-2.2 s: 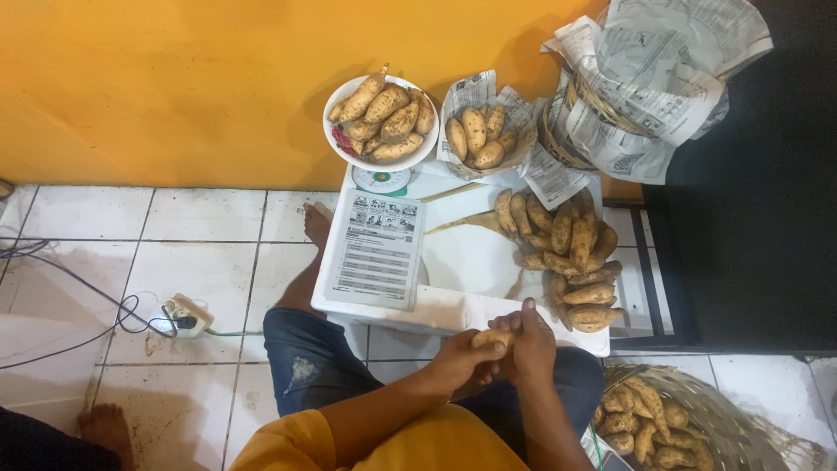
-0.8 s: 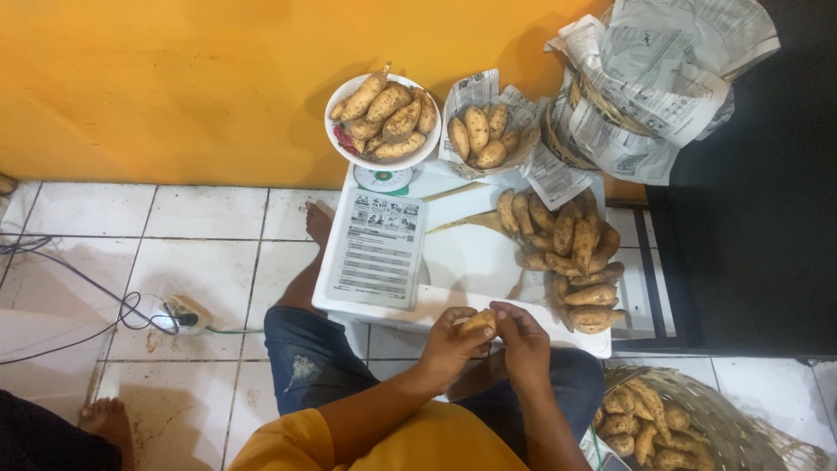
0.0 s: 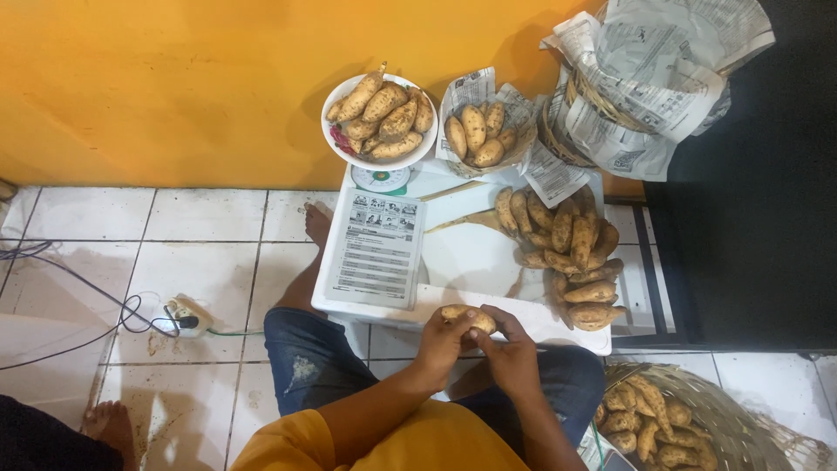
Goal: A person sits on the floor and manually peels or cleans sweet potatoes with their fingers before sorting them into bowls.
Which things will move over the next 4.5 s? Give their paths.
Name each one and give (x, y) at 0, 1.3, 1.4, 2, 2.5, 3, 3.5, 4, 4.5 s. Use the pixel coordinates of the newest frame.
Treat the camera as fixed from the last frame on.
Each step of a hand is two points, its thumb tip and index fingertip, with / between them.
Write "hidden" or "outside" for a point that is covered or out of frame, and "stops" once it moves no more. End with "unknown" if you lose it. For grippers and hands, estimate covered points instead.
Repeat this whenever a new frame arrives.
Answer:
short plump sweet potato: (468, 318) (479, 323) (479, 324) (478, 323) (474, 323) (474, 323) (477, 323) (475, 328) (457, 334)
left hand: (469, 313)/(472, 311) (460, 306)/(471, 304) (460, 305)/(471, 302) (484, 324)/(488, 318) (456, 304)/(470, 316) (460, 308)/(471, 312) (471, 315)/(477, 318) (463, 310)/(471, 315) (451, 308)/(469, 306)
right hand: (475, 337)/(483, 310) (472, 342)/(485, 311) (471, 339)/(484, 310) (501, 325)/(493, 305) (475, 338)/(485, 311) (467, 343)/(480, 311) (471, 339)/(482, 312) stops

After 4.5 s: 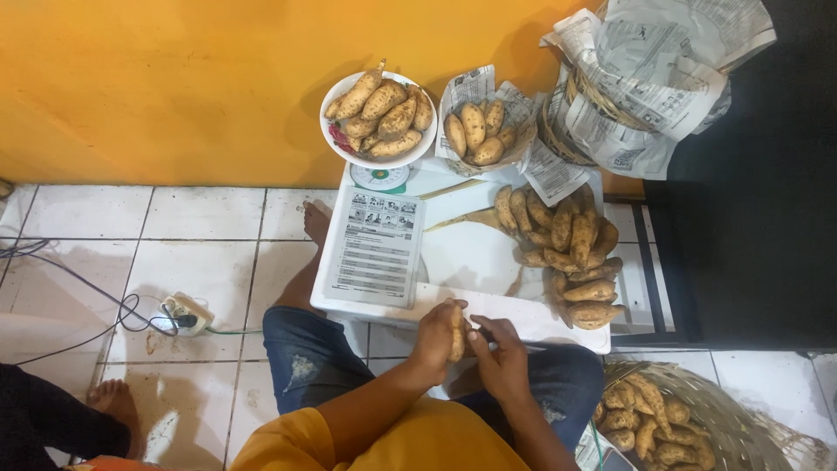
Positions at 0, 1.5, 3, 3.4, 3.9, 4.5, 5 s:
short plump sweet potato: (456, 332) (494, 338) (507, 365) (494, 346) (480, 332) (475, 325) (455, 293)
left hand: (450, 307)/(468, 304) (497, 346)/(492, 347) (502, 369)/(500, 364) (503, 353)/(500, 353) (461, 309)/(473, 334) (495, 334)/(480, 325) (471, 313)/(454, 275)
right hand: (472, 337)/(473, 318) (519, 311)/(512, 307) (551, 314)/(540, 340) (533, 303)/(523, 317) (473, 343)/(488, 323) (502, 321)/(478, 332) (488, 313)/(484, 317)

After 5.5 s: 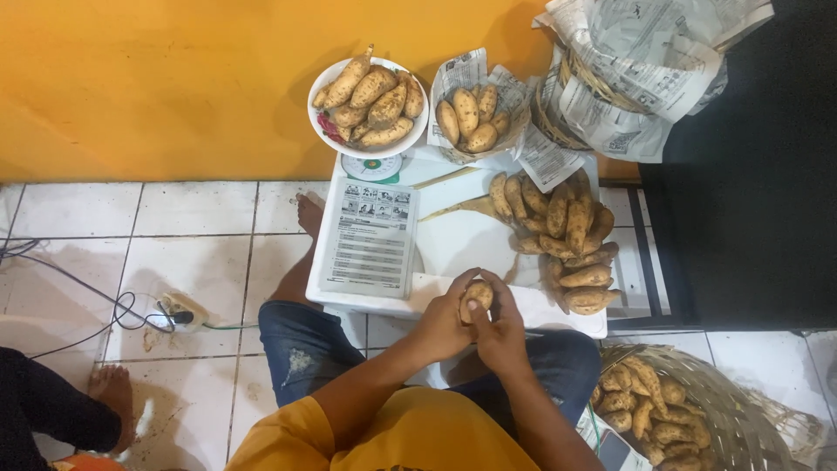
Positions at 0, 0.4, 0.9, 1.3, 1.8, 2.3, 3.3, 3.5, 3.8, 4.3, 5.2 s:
short plump sweet potato: (476, 300) (476, 321) (433, 267) (368, 183) (304, 92) (330, 66) stops
left hand: (477, 325)/(477, 269) (494, 320)/(484, 289) (424, 248)/(439, 240) (365, 184)/(360, 167) (307, 104)/(285, 86) (332, 80)/(321, 63) (312, 65)/(306, 62) (284, 79)/(258, 72) (356, 207)/(322, 187) (430, 360)/(437, 334) (435, 362)/(441, 334)
right hand: (471, 303)/(484, 273) (493, 289)/(481, 294) (475, 293)/(475, 299) (481, 288)/(477, 296) (483, 285)/(479, 294) (485, 280)/(477, 293) (484, 280)/(476, 292) (486, 278)/(477, 290) (480, 278)/(477, 286) (537, 289)/(539, 283) (625, 288)/(636, 289)

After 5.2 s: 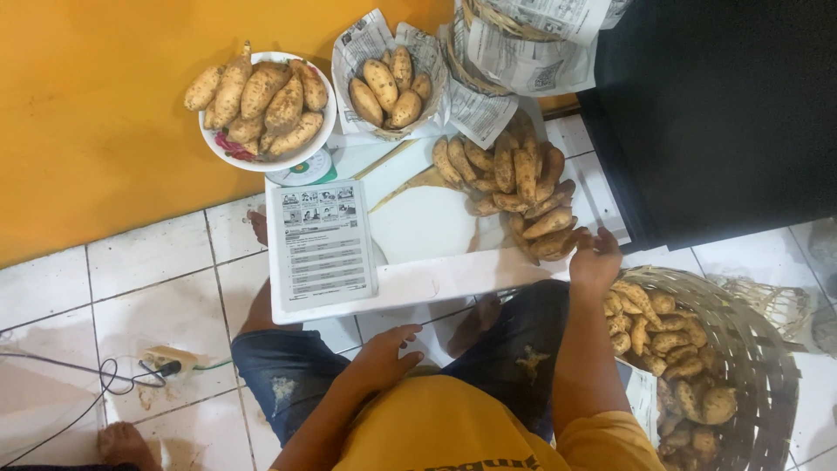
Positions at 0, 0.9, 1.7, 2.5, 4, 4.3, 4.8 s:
long tapered sweet potato: hidden (561, 240) (554, 254) (424, 289) (427, 301) (429, 283) (459, 295)
left hand: (417, 360)/(418, 329) (420, 360)/(421, 331) (431, 342)/(427, 335) (392, 240)/(402, 268) (403, 264)/(410, 285) (447, 280)/(453, 286) (467, 337)/(462, 319)
right hand: (589, 235)/(600, 232) (534, 240)/(570, 244) (548, 273)/(569, 244) (437, 298)/(424, 290) (431, 322)/(436, 295) (455, 295)/(440, 300) (470, 264)/(459, 260)

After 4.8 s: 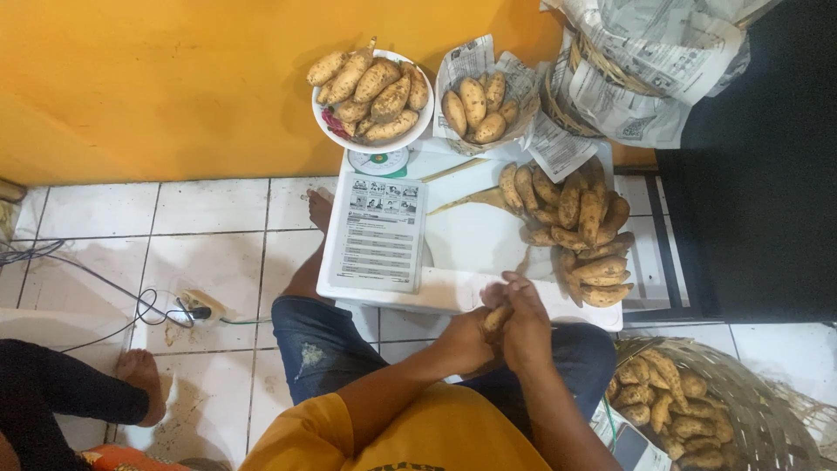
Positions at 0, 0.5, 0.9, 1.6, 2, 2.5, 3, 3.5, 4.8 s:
long tapered sweet potato: (500, 311) (508, 343) (510, 337) (506, 332) (462, 297) (456, 285) (360, 153) (366, 135) (354, 134)
left hand: (497, 353)/(496, 335) (511, 379)/(498, 374) (507, 368)/(503, 357) (511, 358)/(511, 350) (458, 289)/(469, 288) (446, 281)/(448, 273) (340, 150)/(339, 157) (348, 128)/(341, 140) (365, 192)/(370, 195)
right hand: (518, 284)/(507, 277) (583, 292)/(550, 318) (558, 279)/(542, 307) (523, 292)/(519, 311) (464, 317)/(477, 291) (484, 305)/(479, 284) (499, 283)/(498, 283) stops

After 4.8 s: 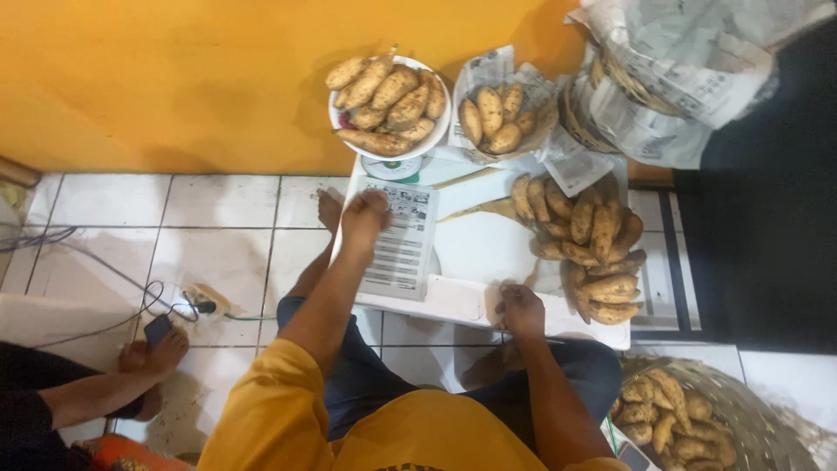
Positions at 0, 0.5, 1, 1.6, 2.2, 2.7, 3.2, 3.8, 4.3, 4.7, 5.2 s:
slender pale sweet potato: (603, 230) (603, 230) (603, 230) (603, 230) (603, 230) (605, 226) (600, 247) (452, 312) (467, 344) (461, 325) (458, 326)
left hand: (380, 195)/(384, 198) (460, 347)/(458, 345) (452, 344)/(447, 342) (426, 337)/(423, 331) (439, 343)/(435, 336) (438, 342)/(436, 337) (445, 337)/(441, 331) (461, 298)/(451, 288) (477, 304)/(470, 317) (449, 280)/(456, 297) (446, 278)/(453, 304)
right hand: (505, 291)/(504, 292) (520, 298)/(517, 298) (636, 304)/(629, 309) (658, 315)/(655, 311) (583, 289)/(589, 290) (589, 251)/(610, 248) (598, 266)/(613, 264) (468, 345)/(473, 328) (482, 339)/(466, 364) (469, 338)/(466, 330) (467, 341)/(463, 330)

